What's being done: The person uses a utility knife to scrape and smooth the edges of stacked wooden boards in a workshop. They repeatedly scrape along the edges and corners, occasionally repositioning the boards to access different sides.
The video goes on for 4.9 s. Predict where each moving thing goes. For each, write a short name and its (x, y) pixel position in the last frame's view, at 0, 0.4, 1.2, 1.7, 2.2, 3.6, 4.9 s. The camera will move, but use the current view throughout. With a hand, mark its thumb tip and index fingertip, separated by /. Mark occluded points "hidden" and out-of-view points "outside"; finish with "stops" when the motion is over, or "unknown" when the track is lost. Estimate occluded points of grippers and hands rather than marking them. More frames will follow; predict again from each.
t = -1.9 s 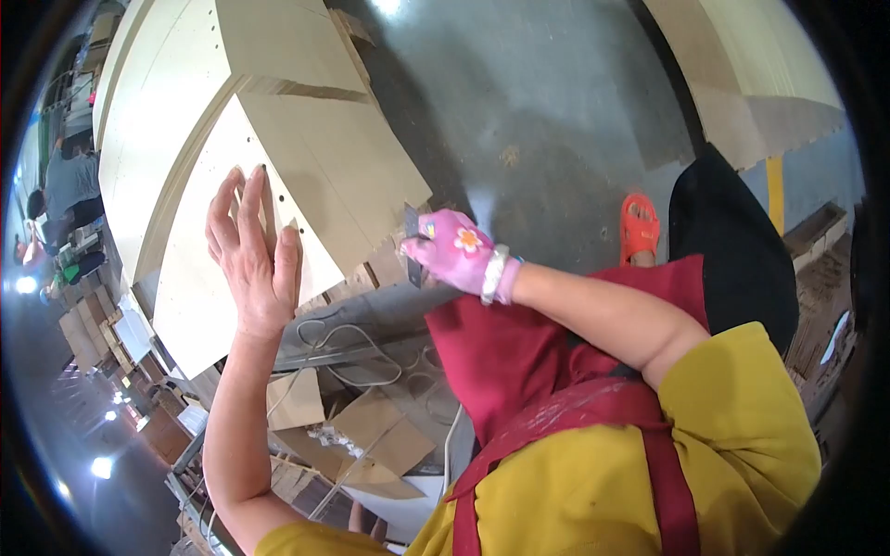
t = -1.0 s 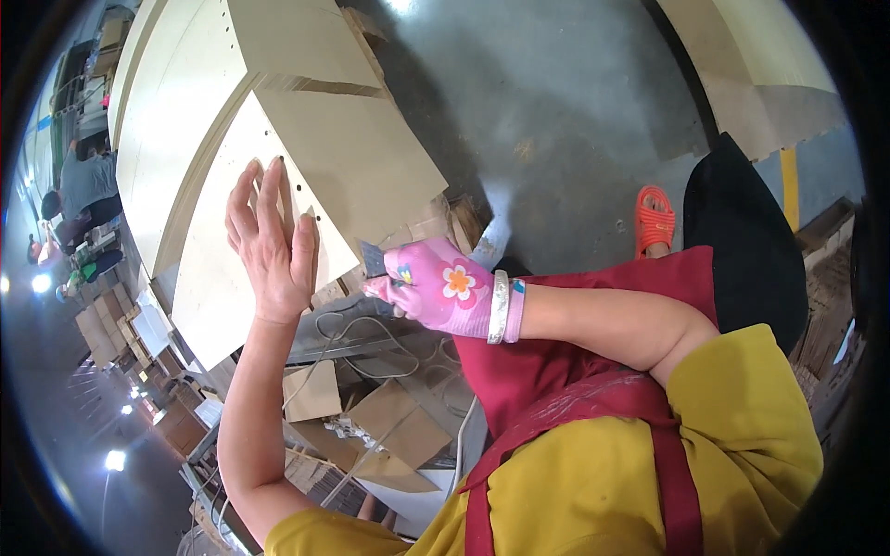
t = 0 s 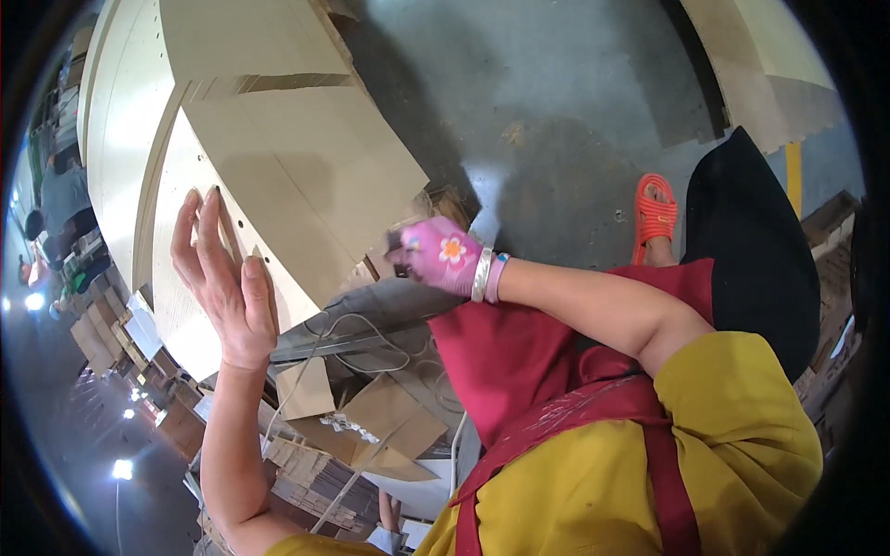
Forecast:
dark metal utility knife blade: (396, 253) (371, 270) (407, 230) (442, 216) (427, 211) (419, 208) (197, 216)
left hand: (251, 255)/(214, 192) (246, 260)/(206, 197) (245, 264)/(207, 202) (239, 262)/(205, 201) (238, 262)/(204, 202) (240, 271)/(206, 209) (478, 220)/(482, 207)
right hand: (395, 264)/(395, 254) (376, 273)/(386, 274) (406, 238)/(405, 240) (436, 203)/(443, 213) (423, 213)/(431, 220) (416, 207)/(425, 211) (146, 220)/(179, 207)

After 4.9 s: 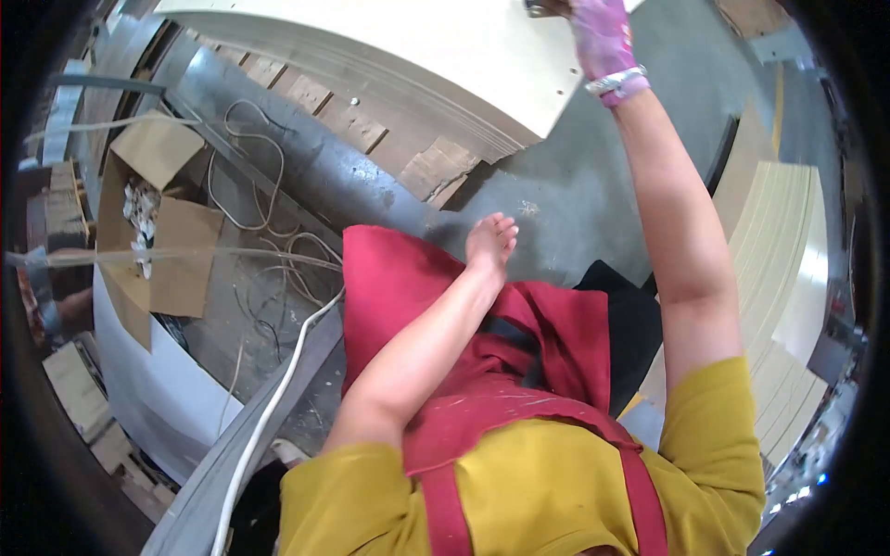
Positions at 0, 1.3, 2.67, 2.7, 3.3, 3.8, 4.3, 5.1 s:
dark metal utility knife blade: (542, 7) outside (539, 162) (545, 164) (572, 46) (582, 19) (583, 14) (586, 8)
stack of tapered pale wooden boards: (410, 49) (410, 49) (410, 49) (410, 49) (410, 49) (413, 17) (421, 11) (436, 11)
left hand: (494, 216)/(499, 214) (400, 158)/(427, 162) (508, 155)/(507, 169) (508, 165)/(507, 175) (516, 155)/(520, 86) (518, 142)/(516, 85) (522, 140)/(512, 88) (520, 132)/(501, 88)
right hand: outside outside (572, 146)/(565, 159) (578, 156)/(569, 166) (601, 56)/(595, 60) (608, 34)/(597, 29) (611, 33)/(599, 26) (615, 31)/(600, 21)

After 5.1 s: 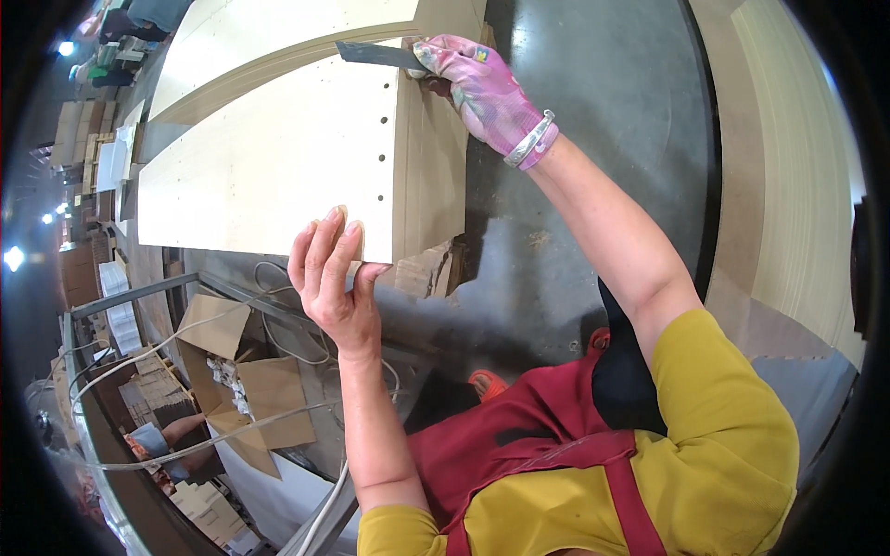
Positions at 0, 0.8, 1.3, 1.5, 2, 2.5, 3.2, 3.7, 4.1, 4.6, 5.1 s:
dark metal utility knife blade: (381, 56) (376, 57) (382, 60) (377, 60) (387, 59) (395, 51) (417, 89) (440, 95) (425, 139) (483, 233) (457, 234)
stack of tapered pale wooden boards: (292, 167) (298, 169) (298, 170) (296, 172) (293, 165) (293, 157) (322, 151) stops
left hand: (388, 259)/(352, 225) (379, 275)/(366, 212) (393, 255)/(408, 240) (392, 259)/(412, 238) (365, 278)/(397, 231) (365, 273)/(386, 232) (360, 251)/(389, 227) (362, 246)/(381, 203) (365, 262)/(392, 212) (368, 247)/(393, 215) (381, 225)/(382, 132)
right hand: (427, 46)/(409, 49) (422, 52)/(401, 52) (426, 55)/(402, 60) (423, 58)/(401, 65) (429, 54)/(414, 64) (435, 57)/(422, 60) (446, 106)/(434, 116) (451, 114)/(449, 130) (448, 147)/(439, 150) (481, 241)/(475, 239) (449, 246)/(449, 245)

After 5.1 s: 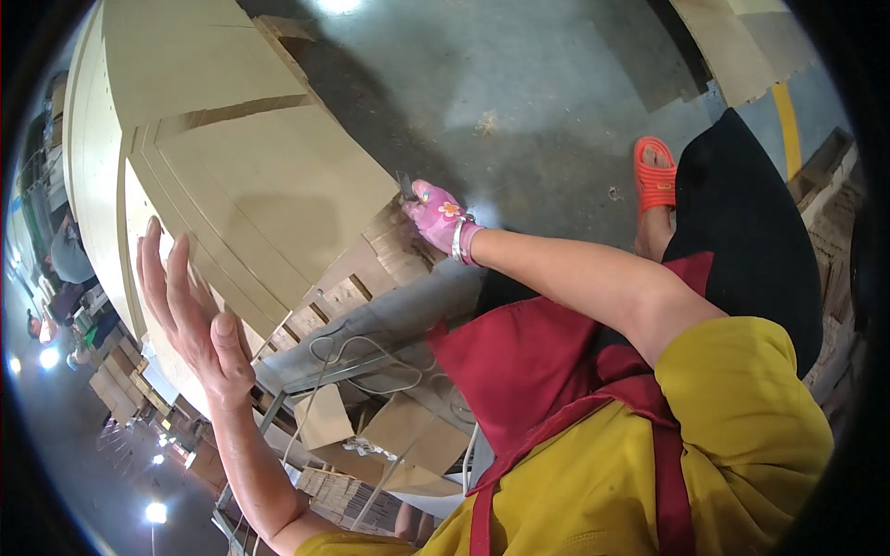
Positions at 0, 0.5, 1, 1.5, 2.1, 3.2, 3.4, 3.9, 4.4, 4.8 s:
dark metal utility knife blade: (407, 190) (410, 195) (412, 195) (375, 226) (415, 164) hidden hidden (352, 99) (374, 114) (364, 97)
left hand: (230, 313)/(184, 229) (221, 301)/(193, 221) (220, 300)/(194, 222) (221, 301)/(191, 229) (232, 282)/(210, 229) (426, 189)/(430, 174) (436, 198)/(438, 186) (433, 231)/(447, 217) (182, 319)/(149, 307) (253, 258)/(175, 235)
right hand: (408, 207)/(410, 206) (406, 205)/(407, 200) (408, 201)/(415, 200) (371, 248)/(385, 245) (402, 156)/(405, 154) (338, 80)/(342, 69) (338, 95)/(348, 93) (364, 99)/(370, 102) (377, 121)/(376, 123) (375, 132)/(384, 137)

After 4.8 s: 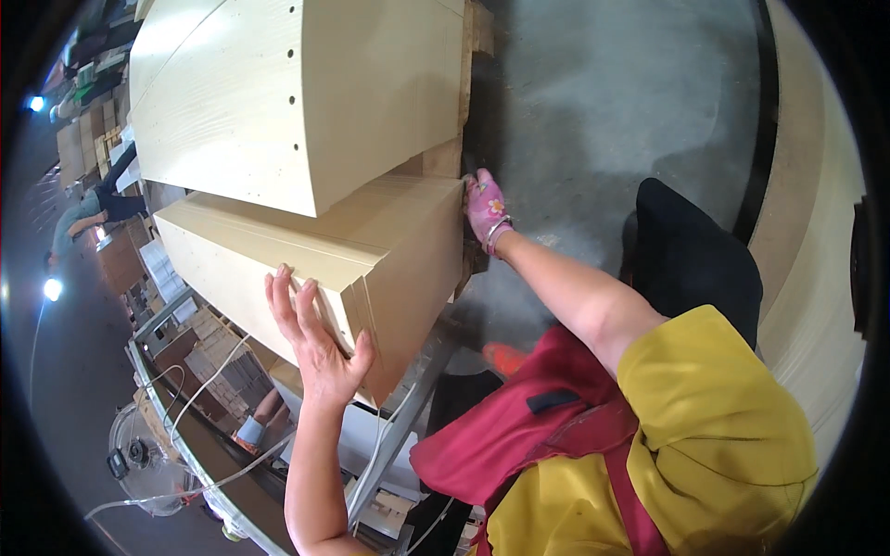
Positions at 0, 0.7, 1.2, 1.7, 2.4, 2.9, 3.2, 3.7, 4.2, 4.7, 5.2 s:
dark metal utility knife blade: (484, 154) (493, 126) (375, 205) (357, 220) (336, 242) (318, 262) (318, 266) (389, 185) (474, 157) (463, 169) (469, 171)
left hand: (369, 329)/(310, 280) (384, 267)/(374, 255) (343, 362)/(346, 342) (391, 327)/(369, 308) (318, 396)/(336, 353) (328, 381)/(333, 349) (328, 384)/(333, 351) (330, 368)/(262, 343) (358, 281)/(347, 269) (306, 327)/(269, 275) (302, 327)/(272, 276)
right hand: (469, 177)/(471, 179) (486, 129)/(480, 134) (379, 211)/(373, 206) (359, 233)/(359, 224) (335, 239)/(341, 224) (335, 270)/(338, 254) (332, 275)/(337, 259) (398, 206)/(388, 187) (476, 166)/(478, 175) (469, 180)/(468, 187) (473, 181)/(472, 183)

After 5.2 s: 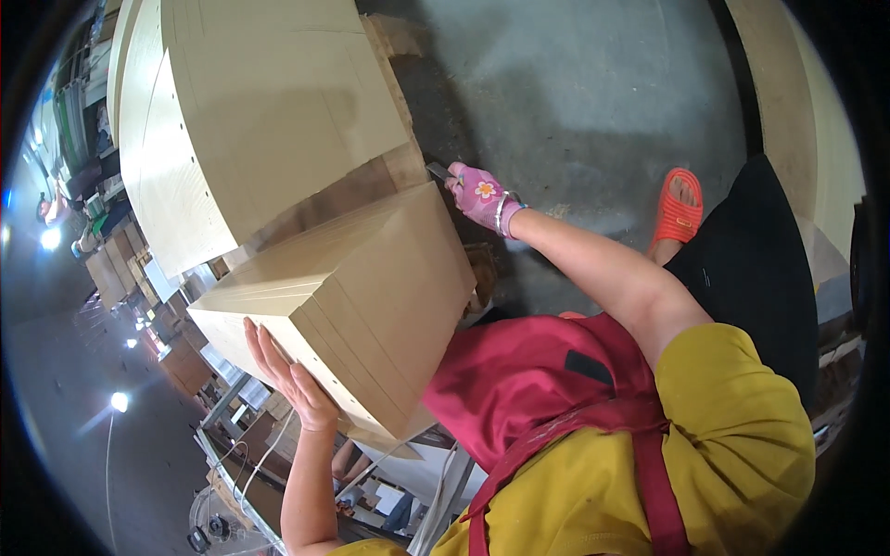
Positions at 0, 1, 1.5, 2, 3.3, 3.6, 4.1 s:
dark metal utility knife blade: (441, 174) (444, 170) (413, 192) (370, 252) (437, 177) (433, 179) (354, 256)
right hand: (448, 182)/(450, 185) (452, 184)/(455, 183) (427, 209)/(429, 209) (403, 255)/(405, 248) (443, 187)/(447, 189) (446, 188)/(448, 188) (381, 275)/(378, 264)

